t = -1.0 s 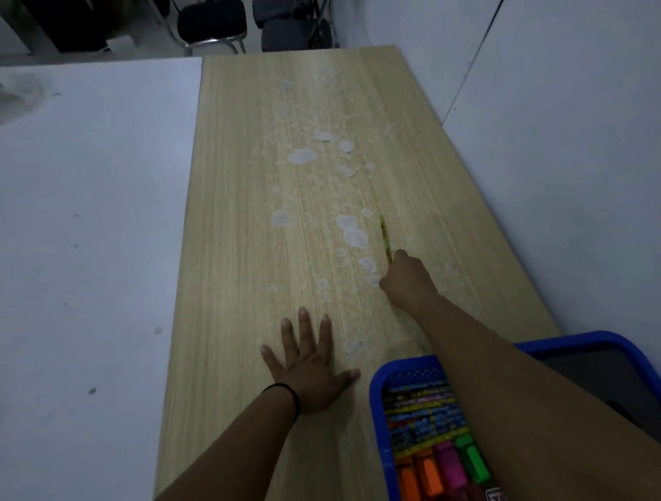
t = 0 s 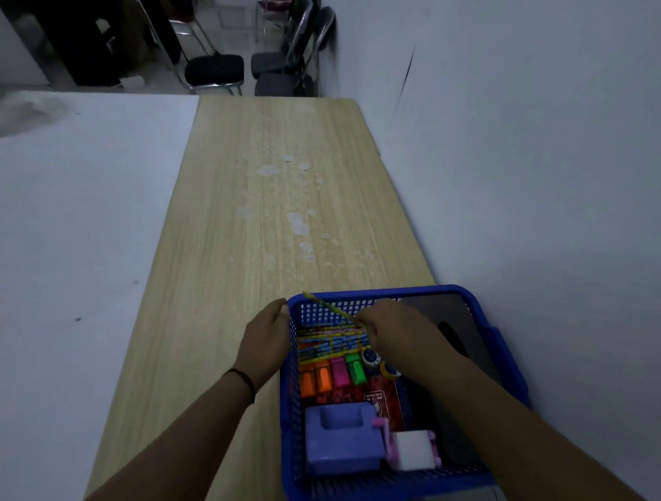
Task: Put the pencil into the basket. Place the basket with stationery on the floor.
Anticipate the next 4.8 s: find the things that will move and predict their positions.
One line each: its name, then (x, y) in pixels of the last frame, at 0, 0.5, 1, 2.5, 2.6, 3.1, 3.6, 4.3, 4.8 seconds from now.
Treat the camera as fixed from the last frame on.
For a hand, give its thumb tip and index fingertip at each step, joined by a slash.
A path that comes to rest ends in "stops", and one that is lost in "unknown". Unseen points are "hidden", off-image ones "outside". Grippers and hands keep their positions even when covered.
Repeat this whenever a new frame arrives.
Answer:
yellow patterned pencil: (336, 310) (334, 360) hidden hidden hidden hidden hidden hidden hidden
blue plastic basket with stationery: (398, 387) (398, 387) (398, 387) (367, 370) (367, 372) (367, 408) outside hidden hidden
left hand: (286, 303)/(303, 308) (294, 338)/(288, 314) (292, 339)/(284, 310) (275, 366)/(261, 377) (268, 364)/(259, 370) (267, 349)/(260, 359) outside unknown
right hand: (368, 322)/(356, 319) (375, 371)/(367, 364) (354, 398)/(357, 388) (463, 371)/(470, 379) (464, 378)/(468, 383) outside outside unknown

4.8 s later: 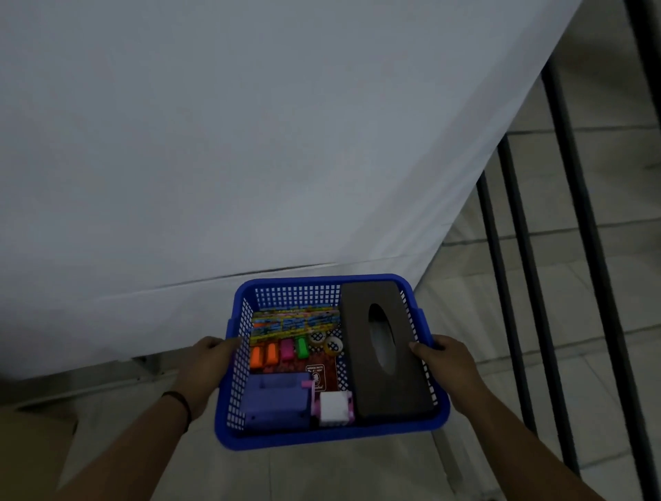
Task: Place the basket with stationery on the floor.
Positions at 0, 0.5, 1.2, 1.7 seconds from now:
blue plastic basket with stationery: (330, 357) (359, 360) (351, 377) (356, 373)
left hand: (240, 334)/(237, 349) (298, 356)/(299, 361) (311, 380)/(314, 380) (321, 376)/(324, 375)
right hand: (410, 342)/(410, 346) (418, 346)/(415, 352) (391, 368)/(391, 374) (393, 362)/(391, 366)

